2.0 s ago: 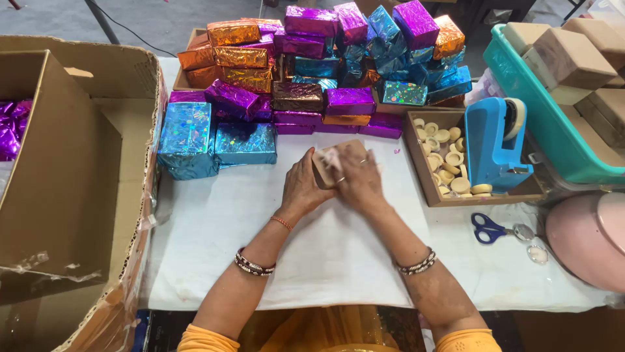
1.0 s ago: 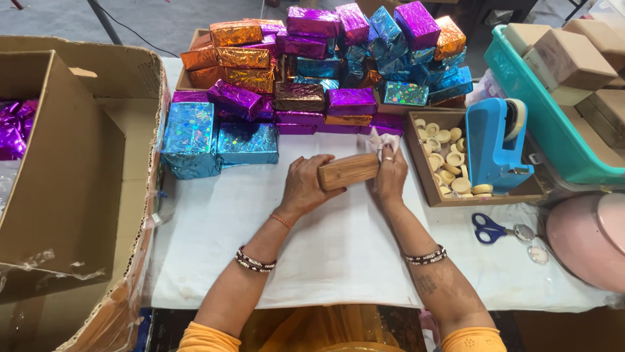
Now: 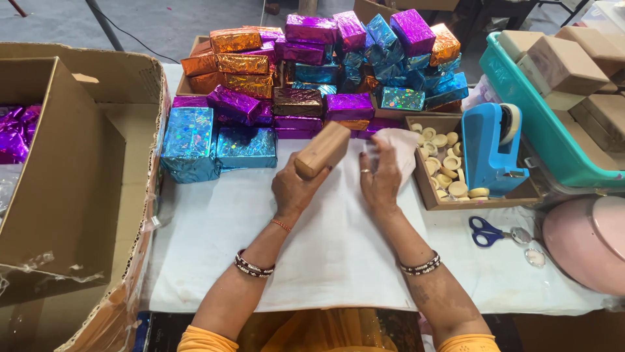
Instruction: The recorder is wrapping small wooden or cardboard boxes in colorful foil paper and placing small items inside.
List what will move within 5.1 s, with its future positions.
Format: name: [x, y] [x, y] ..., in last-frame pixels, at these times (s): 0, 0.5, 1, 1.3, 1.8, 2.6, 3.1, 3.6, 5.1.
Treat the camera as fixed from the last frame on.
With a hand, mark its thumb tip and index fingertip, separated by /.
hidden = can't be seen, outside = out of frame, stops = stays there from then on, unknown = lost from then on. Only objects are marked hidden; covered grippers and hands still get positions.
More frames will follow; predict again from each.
small hinged wooden box: [322, 151] [345, 156] [325, 171] [333, 164] [325, 170] [326, 171] [320, 150] [337, 149] [335, 168]
left hand: [330, 168]/[307, 154] [345, 193]/[331, 155] [330, 177]/[310, 143] [305, 163]/[317, 155] [289, 154]/[313, 143] [317, 160]/[311, 139] [284, 151]/[295, 142] [290, 151]/[306, 139] [325, 176]/[309, 146]
right hand: [364, 155]/[376, 136] [343, 167]/[353, 143] [333, 190]/[336, 146] [369, 163]/[353, 148] [349, 168]/[337, 148] [345, 180]/[337, 148] [365, 152]/[343, 147] [381, 148]/[359, 143] [368, 158]/[373, 143]

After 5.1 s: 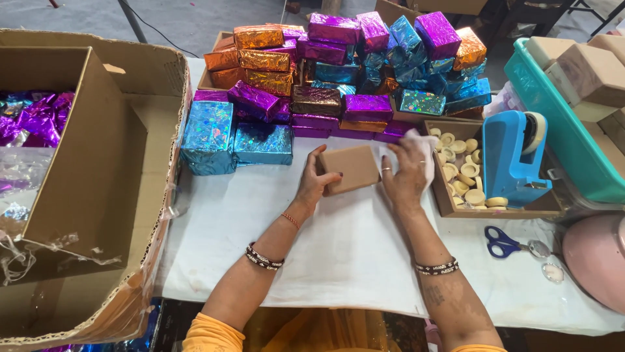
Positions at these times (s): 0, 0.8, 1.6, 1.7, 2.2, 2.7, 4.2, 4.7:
small hinged wooden box: [350, 169] [347, 172] [334, 176] [341, 173] [351, 177] [349, 178] [358, 164] [365, 161]
pale pink wiping cloth: [422, 154] [418, 151] [366, 161] [365, 158] [393, 160] [415, 182] stops
left hand: [339, 176]/[325, 146] [332, 162]/[330, 154] [315, 153]/[331, 152] [339, 175]/[333, 153] [342, 186]/[339, 158] [337, 168]/[338, 160] outside/[355, 345] [310, 278]/[317, 259]
right hand: [384, 160]/[390, 146] [415, 166]/[408, 152] [337, 177]/[334, 157] [354, 165]/[351, 147] [394, 157]/[397, 145] [363, 164]/[372, 146] [368, 159]/[384, 139] [375, 160]/[396, 143]

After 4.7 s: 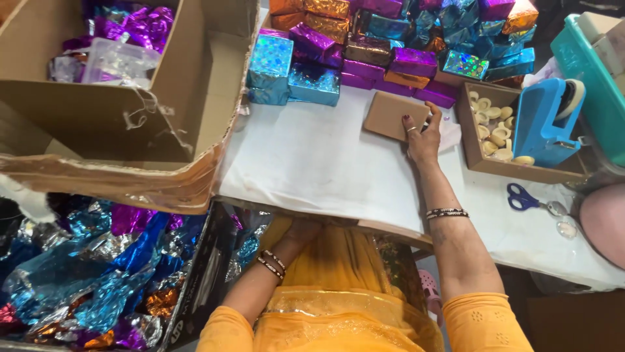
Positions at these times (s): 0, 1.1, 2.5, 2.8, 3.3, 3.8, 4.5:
small hinged wooden box: [395, 117] [389, 121] [390, 119] [382, 126] [377, 123] [379, 107] [374, 110]
pale pink wiping cloth: [448, 135] [448, 135] [448, 135] [448, 135] [448, 135] [411, 149] [388, 113]
left hand: [330, 224]/[338, 208] [371, 277]/[382, 253] [396, 311]/[401, 310] [392, 315]/[413, 310] [374, 127]/[361, 95] [376, 120]/[366, 90] [378, 128]/[368, 102]
right hand: [406, 116]/[427, 102] [399, 122]/[420, 104] [399, 120]/[420, 103] [393, 127]/[410, 110] [391, 126]/[407, 106] [416, 132]/[411, 125] [393, 90]/[389, 88]

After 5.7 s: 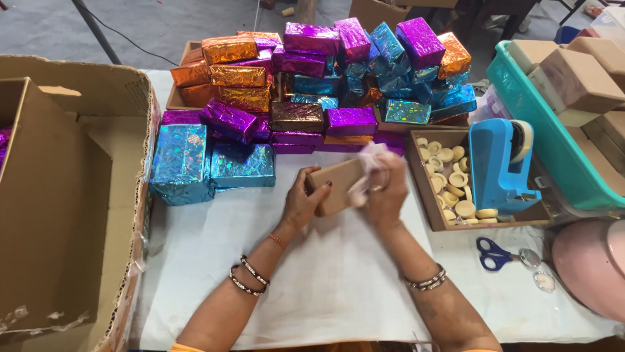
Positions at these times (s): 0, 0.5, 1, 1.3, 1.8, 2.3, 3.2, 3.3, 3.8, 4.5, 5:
small hinged wooden box: [337, 186] [334, 185] [329, 199] [349, 191] [342, 198] [355, 193] [345, 201] [335, 204] [353, 183] [353, 194] [337, 182]
pale pink wiping cloth: [367, 169] [359, 170] [327, 180] [375, 166] [343, 172] [373, 169] [354, 176] [339, 172] [369, 179] [373, 170] [367, 177]
left hand: [328, 186]/[319, 170] [327, 184]/[317, 170] [342, 213]/[333, 176] [345, 211]/[336, 172] [352, 221]/[332, 162] [351, 218]/[340, 180] [356, 216]/[342, 185] [346, 208]/[337, 182] [355, 208]/[336, 182] [346, 204]/[334, 174] [324, 185]/[309, 163]
right hand: [373, 166]/[378, 158] [359, 168]/[355, 154] [327, 195]/[326, 180] [382, 161]/[376, 164] [351, 178]/[348, 174] [390, 158]/[364, 163] [359, 184]/[364, 175] [335, 195]/[339, 183] [382, 162]/[365, 157] [392, 160]/[369, 166] [347, 185]/[353, 158]

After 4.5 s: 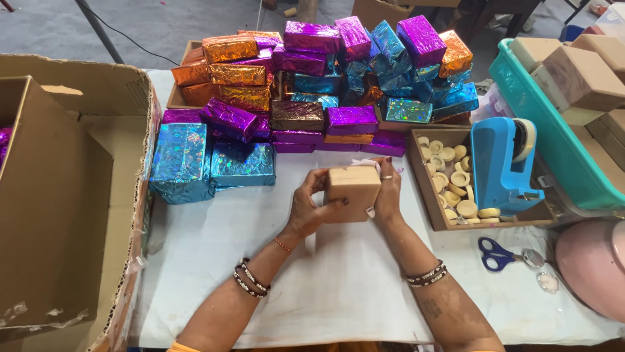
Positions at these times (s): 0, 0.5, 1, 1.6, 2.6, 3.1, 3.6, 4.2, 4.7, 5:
small hinged wooden box: [352, 193] [336, 181] [324, 192] [343, 191] [348, 186] [331, 177] [323, 191] [339, 179] [347, 179] [319, 176]
pale pink wiping cloth: [372, 168] [366, 176] [328, 180] [362, 167] [376, 179] [373, 166] [319, 176] [377, 172] [361, 145] [345, 171]
left hand: [345, 203]/[333, 172] [323, 184]/[308, 162] [344, 204]/[327, 179] [346, 207]/[330, 175] [347, 205]/[330, 181] [320, 178]/[308, 166] [340, 203]/[330, 174] [331, 189]/[310, 167] [339, 202]/[321, 167] [320, 177]/[306, 161]
right hand: [391, 158]/[368, 165] [346, 184]/[352, 156] [328, 200]/[328, 180] [371, 164]/[366, 165] [381, 162]/[364, 160] [380, 159]/[379, 158] [330, 186]/[323, 165] [387, 158]/[378, 163] [373, 158]/[363, 147] [348, 172]/[338, 160]

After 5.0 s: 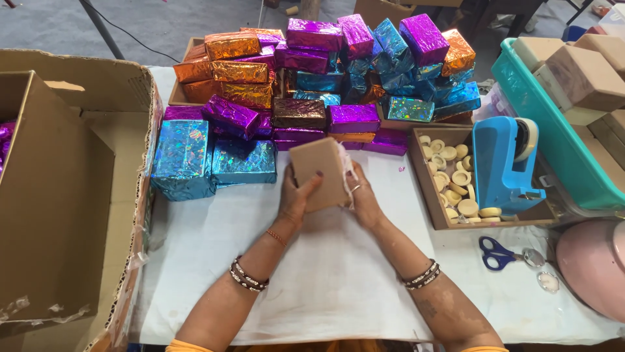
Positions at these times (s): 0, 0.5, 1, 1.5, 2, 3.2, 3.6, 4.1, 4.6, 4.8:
small hinged wooden box: [319, 175] [343, 178] [364, 190] [358, 200] [326, 182] [351, 172] [349, 177] stops
pale pink wiping cloth: [346, 170] [364, 147] [330, 184] [380, 160] [403, 189] stops
left hand: [320, 175]/[306, 160] [327, 188]/[321, 172] [346, 219]/[344, 208] [353, 215]/[344, 185] [298, 172]/[307, 165] [331, 180]/[318, 149] [315, 189]/[324, 161] [316, 189]/[325, 162] [322, 187]/[326, 165] [324, 184]/[326, 166]
right hand: [348, 170]/[339, 159] [377, 150]/[371, 145] [331, 197]/[335, 188] [390, 158]/[389, 162] [364, 186]/[368, 146] [391, 157]/[367, 154] [384, 153]/[367, 169] [441, 154]/[446, 140] [435, 175]/[431, 159] [436, 180]/[439, 167]

